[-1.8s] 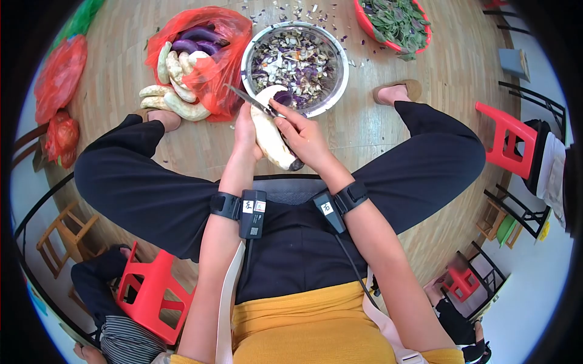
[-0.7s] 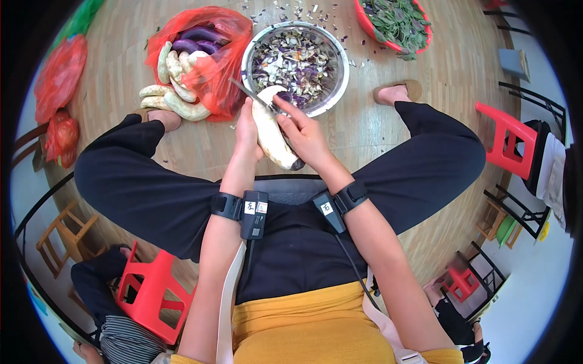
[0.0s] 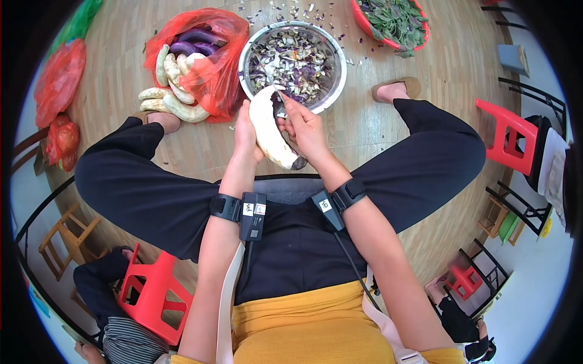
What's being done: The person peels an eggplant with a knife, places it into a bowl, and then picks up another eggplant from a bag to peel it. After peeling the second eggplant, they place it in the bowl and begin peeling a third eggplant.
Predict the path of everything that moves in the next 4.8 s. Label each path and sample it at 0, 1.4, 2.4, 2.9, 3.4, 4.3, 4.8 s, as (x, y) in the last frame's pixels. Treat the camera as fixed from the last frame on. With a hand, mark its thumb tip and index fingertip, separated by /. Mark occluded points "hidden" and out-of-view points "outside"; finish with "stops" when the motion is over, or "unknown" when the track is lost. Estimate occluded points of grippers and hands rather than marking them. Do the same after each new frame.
small knife: (281, 107) (266, 105) (295, 91) (273, 104) (302, 92) (268, 101) (301, 95)
right hand: (287, 108)/(279, 99) (278, 114)/(275, 99) (301, 97)/(291, 94) (283, 111)/(281, 99) (306, 95)/(303, 90) (281, 114)/(278, 103) (305, 99)/(299, 96)

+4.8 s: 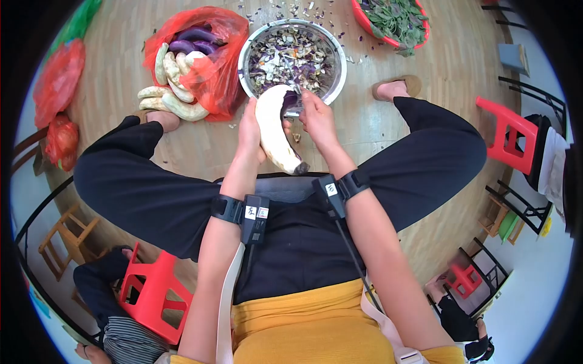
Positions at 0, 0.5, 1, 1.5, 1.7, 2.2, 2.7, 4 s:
partly peeled eggplant: (271, 131) (268, 131) (268, 131) (266, 131) (269, 133) (268, 133) (268, 131) (276, 116)
small knife: (301, 93) (269, 100) (281, 98) (275, 100) (284, 98) (285, 98) (282, 104) (291, 94)
left hand: (253, 100)/(279, 104) (244, 102)/(269, 102) (247, 101)/(272, 103) (243, 100)/(269, 102) (247, 100)/(274, 105) (249, 101)/(273, 104) (243, 101)/(270, 103) (277, 105)/(268, 105)
right hand: (305, 97)/(298, 94) (280, 110)/(277, 99) (288, 105)/(284, 93) (282, 110)/(278, 101) (288, 104)/(285, 95) (287, 104)/(283, 95) (283, 107)/(279, 98) (284, 99)/(282, 102)

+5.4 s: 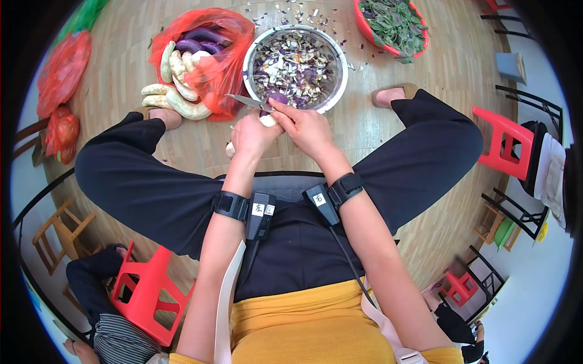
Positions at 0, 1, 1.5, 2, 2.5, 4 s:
small knife: (262, 106) (293, 89) (263, 110) (272, 107) (266, 115) (270, 109)
left hand: (286, 124)/(262, 117) (285, 123)/(267, 115) (286, 125)/(266, 125) (286, 130)/(267, 120) (286, 132)/(265, 132) (286, 130)/(266, 119)
right hand: (277, 116)/(274, 103) (292, 97)/(290, 84) (279, 120)/(281, 106) (284, 116)/(284, 108) (277, 121)/(276, 114) (284, 117)/(282, 110)

